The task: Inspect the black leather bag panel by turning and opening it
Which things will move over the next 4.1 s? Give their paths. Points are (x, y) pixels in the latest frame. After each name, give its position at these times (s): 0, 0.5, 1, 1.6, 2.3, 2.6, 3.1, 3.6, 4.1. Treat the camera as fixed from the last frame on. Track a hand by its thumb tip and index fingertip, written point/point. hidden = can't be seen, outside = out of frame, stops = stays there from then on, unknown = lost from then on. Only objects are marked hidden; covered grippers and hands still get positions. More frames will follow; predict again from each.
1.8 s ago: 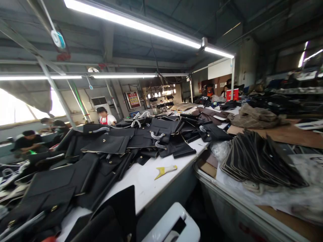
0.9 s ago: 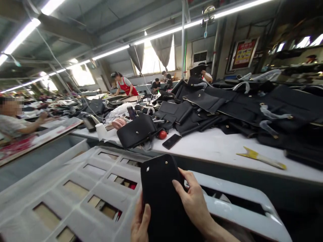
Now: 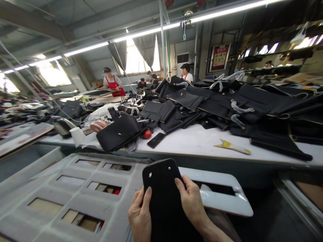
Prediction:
left hand: (150, 191)/(151, 189) (141, 163)/(155, 164) (152, 159)/(159, 163) (165, 171)/(172, 160) (163, 176)/(171, 164) (161, 167)/(168, 161) (139, 160)/(162, 162) (153, 167)/(160, 162) (157, 166)/(158, 163)
right hand: (176, 178)/(175, 186) (179, 177)/(176, 178) (165, 168)/(163, 170) (171, 181)/(167, 187) (181, 231)/(173, 234) (182, 225)/(173, 222) (176, 189)/(182, 190) (178, 184)/(185, 190) (174, 186)/(176, 187)

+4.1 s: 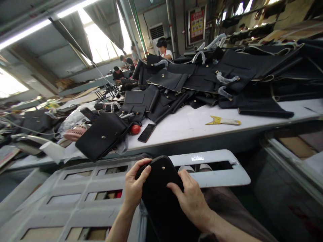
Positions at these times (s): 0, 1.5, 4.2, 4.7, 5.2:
black leather bag panel: (164, 202) (163, 198) (108, 238) (140, 231) (142, 218)
left hand: (149, 166)/(150, 161) (144, 187)/(141, 180) unknown
right hand: (172, 182)/(175, 182) (165, 166)/(175, 173) (162, 198)/(156, 178) (154, 207)/(157, 189) (150, 187)/(158, 183)

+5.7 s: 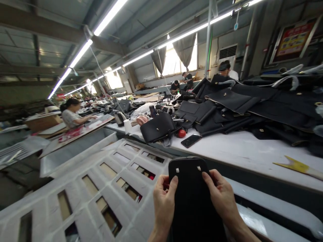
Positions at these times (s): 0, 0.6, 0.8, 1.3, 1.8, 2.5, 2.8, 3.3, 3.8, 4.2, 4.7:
black leather bag panel: (192, 202) (194, 200) (193, 199) (193, 199) (191, 198) (189, 200) (188, 200) (187, 197) (190, 197) (188, 197) (184, 200)
left hand: (175, 177)/(175, 183) (174, 179)/(174, 182) (175, 180)/(172, 181) (184, 180)/(175, 164) (183, 179)/(175, 162) (176, 180)/(176, 171) (174, 179)/(175, 170) (174, 177)/(173, 174) (177, 175)/(171, 167) (179, 159)/(182, 166) (189, 175)/(193, 165)
right hand: (203, 173)/(205, 181) (205, 175)/(207, 185) (203, 176)/(205, 184) (205, 180)/(205, 185) (203, 182)/(206, 173) (200, 182)/(205, 172) (198, 182)/(204, 172) (197, 177)/(200, 180) (200, 178)/(203, 182) (197, 177)/(198, 163) (192, 177)/(191, 182)

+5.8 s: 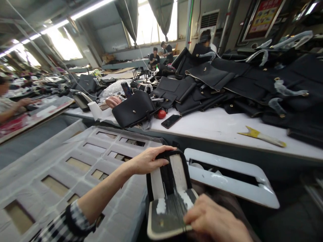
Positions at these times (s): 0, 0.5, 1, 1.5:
black leather bag panel: (171, 195) (171, 192) (171, 191) (166, 188)
left hand: (168, 162)/(177, 150) (154, 154)/(169, 150) (167, 161)/(169, 151) (166, 161)/(168, 151)
right hand: (193, 209)/(194, 215) (182, 177)/(188, 182) (177, 184)/(185, 177) (179, 173)/(183, 180)

